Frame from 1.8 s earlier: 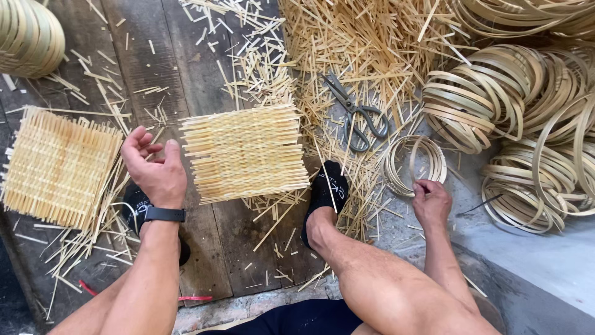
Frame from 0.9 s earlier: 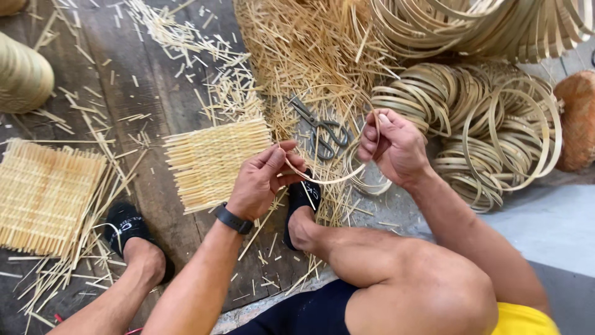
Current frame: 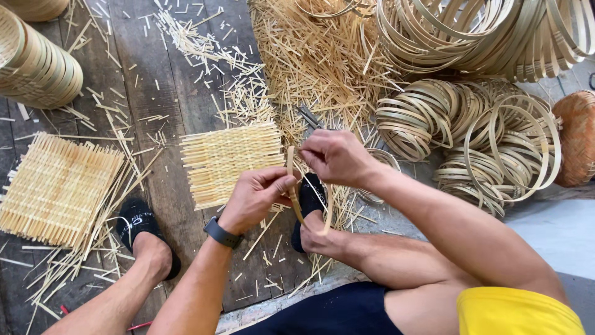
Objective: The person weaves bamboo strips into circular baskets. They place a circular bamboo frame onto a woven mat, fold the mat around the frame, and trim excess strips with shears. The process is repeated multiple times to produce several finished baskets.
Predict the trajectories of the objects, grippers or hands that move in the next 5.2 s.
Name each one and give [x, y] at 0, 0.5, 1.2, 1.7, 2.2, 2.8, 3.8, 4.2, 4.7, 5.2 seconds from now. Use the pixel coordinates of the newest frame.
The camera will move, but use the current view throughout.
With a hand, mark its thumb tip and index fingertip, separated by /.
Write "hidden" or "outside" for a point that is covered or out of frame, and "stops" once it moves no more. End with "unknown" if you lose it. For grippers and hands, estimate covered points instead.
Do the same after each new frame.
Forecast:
thin bamboo hoop (first): [310, 191] [374, 163] hidden hidden hidden hidden hidden hidden hidden hidden
thin bamboo hoop (second): hidden hidden [376, 165] [304, 193] [288, 203] [259, 171] [232, 152] [235, 153] [235, 159] [238, 162]
left hand: [289, 176]/[296, 171] [232, 143]/[230, 136] [226, 144]/[224, 138] [266, 112]/[273, 158] [231, 137]/[246, 174] [225, 135]/[221, 149] [186, 129]/[189, 145] [201, 149]/[198, 146] [205, 159]/[201, 157] [208, 162]/[203, 160]
right hand: [303, 155]/[305, 156] [364, 128]/[366, 131] [398, 149]/[399, 147] [283, 167]/[280, 155] [256, 166]/[256, 158] [287, 126]/[294, 153] [276, 140]/[263, 139] [267, 143]/[269, 138] [265, 150]/[267, 145] [267, 153]/[269, 149]

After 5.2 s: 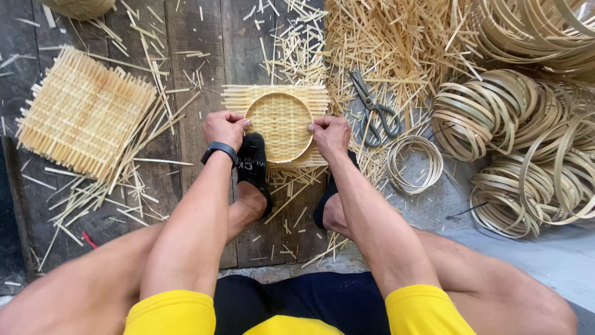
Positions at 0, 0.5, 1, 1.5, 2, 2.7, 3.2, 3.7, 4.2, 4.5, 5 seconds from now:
woven bamboo mat (first, shaped into a basket): [276, 126] [276, 126] [276, 119] [285, 123] [282, 131] [286, 123] [296, 104] [300, 109] [302, 113] [305, 115] [303, 122]
thin bamboo hoop (second): [278, 128] [276, 126] [279, 127] [284, 128] [282, 133] [286, 122] [293, 104] [299, 110] [301, 114] [304, 118] [302, 124]
metal shears: [373, 109] [373, 109] [373, 109] [373, 109] [373, 109] [373, 109] [371, 115] [375, 120] [354, 135] [347, 129] [347, 127]
round wooden mold with block handle: hidden hidden hidden hidden hidden [286, 120] [294, 104] [299, 110] [301, 115] [304, 119] [304, 125]
left hand: [247, 121]/[242, 117] [243, 118]/[239, 115] [278, 95]/[281, 85] [278, 94]/[279, 94] [277, 93]/[275, 100] [284, 153]/[284, 144] [310, 129]/[285, 86] [314, 130]/[290, 89] [315, 132]/[282, 95] [313, 138]/[293, 94] [300, 146]/[310, 102]
right hand: [310, 126]/[313, 121] [310, 125]/[313, 122] [273, 160]/[261, 114] [272, 137]/[275, 107] [294, 87]/[288, 102] [442, 137]/[447, 122] [374, 144]/[384, 130] [355, 138]/[355, 144] [349, 147]/[366, 142] [355, 136]/[364, 133] [351, 135]/[365, 127]

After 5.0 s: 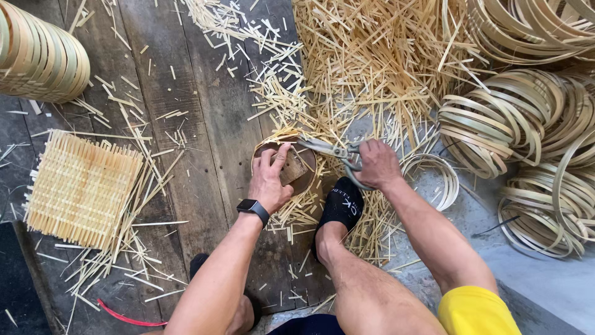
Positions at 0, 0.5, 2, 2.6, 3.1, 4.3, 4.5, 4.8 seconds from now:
woven bamboo mat (first, shaped into a basket): [284, 165] [290, 166] [279, 166] [278, 168] [282, 173] [296, 179] stops
thin bamboo hoop (second): [284, 167] [290, 166] [279, 168] [278, 168] [282, 173] [296, 179] stops
metal shears: [340, 154] [334, 152] [342, 156] [336, 148] [327, 155] [371, 132] stops
round wooden mold with block handle: [286, 167] [291, 167] [282, 169] [279, 169] [283, 174] [294, 182] stops
left hand: [286, 188]/[289, 144] [306, 183]/[279, 144] [287, 192]/[288, 149] [296, 187]/[283, 151] [292, 196]/[294, 161] [289, 148]/[283, 146] [289, 147]/[283, 145] [272, 143]/[267, 141]
right hand: [346, 162]/[362, 151] [347, 163]/[361, 150] [350, 162]/[360, 150] [342, 163]/[357, 139] [344, 165]/[353, 154] [315, 164]/[319, 161] [314, 163]/[320, 163] [317, 166]/[325, 170]

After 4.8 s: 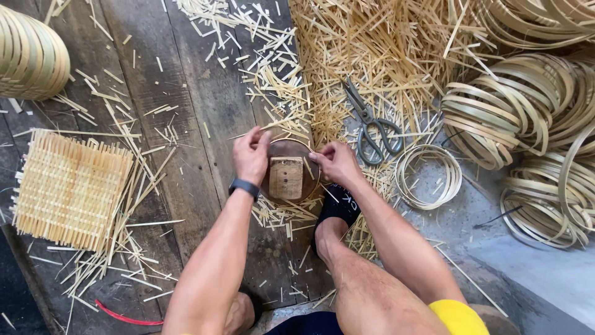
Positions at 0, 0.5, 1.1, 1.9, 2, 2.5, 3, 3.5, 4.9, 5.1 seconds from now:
woven bamboo mat (first, shaped into a basket): [288, 171] [289, 173] [276, 163] [240, 191] [241, 202] outside stops
thin bamboo hoop (second): [288, 171] [289, 173] [276, 163] [240, 191] [241, 202] outside stops
round wooden mold with block handle: [287, 173] [291, 170] [280, 157] [314, 178] [322, 177] [313, 176] [257, 164] [261, 159] hidden hidden
woven bamboo mat (second): [73, 190] [73, 190] [73, 190] [73, 190] [73, 190] [73, 190] [73, 190] [60, 176] [243, 163] [258, 161]
left hand: [267, 135]/[261, 132] [263, 169]/[257, 167] [267, 175]/[270, 172] [222, 168]/[224, 167] [222, 188]/[224, 192] [245, 152]/[245, 150] [185, 168]/[165, 155] [111, 206]/[73, 194] [217, 188]/[213, 188] [230, 180]/[210, 178]
right hand: [314, 157]/[322, 161] [316, 165]/[324, 166] [307, 169]/[307, 171] [327, 184]/[317, 162] [338, 184]/[325, 162] [329, 181]/[315, 155] [284, 167]/[280, 166] [303, 164]/[298, 168] [301, 145]/[290, 146] [296, 161]/[295, 150]

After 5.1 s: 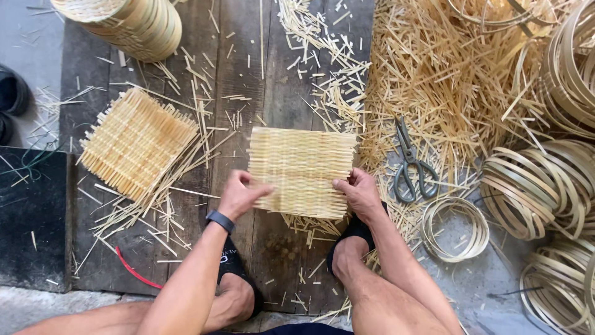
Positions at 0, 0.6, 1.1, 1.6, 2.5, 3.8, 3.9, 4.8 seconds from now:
thin bamboo hoop (third): hidden hidden [449, 216] [439, 220] [345, 241] [309, 168] stops
left hand: [268, 185]/[250, 178] [270, 182]/[263, 176] [248, 160]/[217, 144] [316, 156]/[307, 147] [301, 162]/[330, 196] [279, 159]/[277, 149] [278, 158]/[277, 149] [278, 161]/[276, 154]
right hand: [334, 182]/[335, 173] [337, 184]/[340, 174] [468, 220]/[491, 218] [452, 185]/[453, 181] [349, 194]/[355, 169] [341, 162]/[344, 157] stops

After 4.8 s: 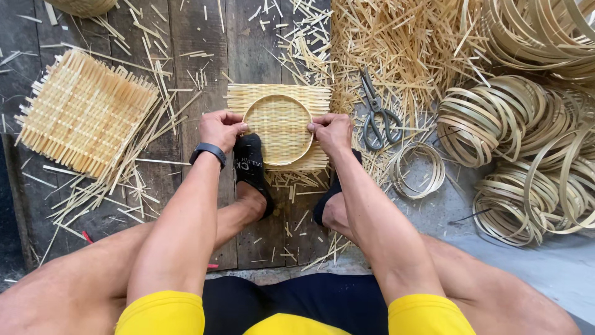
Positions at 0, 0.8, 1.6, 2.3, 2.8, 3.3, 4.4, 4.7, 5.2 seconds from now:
woven bamboo mat (second): [278, 127] [278, 127] [278, 127] [288, 118] [287, 119] [291, 118] stops
thin bamboo hoop (third): [277, 130] [276, 134] [279, 135] [287, 128] [285, 129] [288, 129] stops
left hand: [244, 126]/[242, 120] [242, 131]/[239, 123] [246, 132]/[243, 126] [286, 92]/[286, 89] [286, 95]/[285, 91] [286, 94]/[286, 91] [287, 90]/[286, 94] stops
right hand: [309, 126]/[313, 120] [309, 129]/[314, 124] [309, 126]/[315, 123] [301, 140]/[314, 129] [305, 135]/[310, 128] [312, 104]/[315, 106] [310, 140]/[329, 127] [305, 145]/[320, 121] [311, 137]/[307, 122]

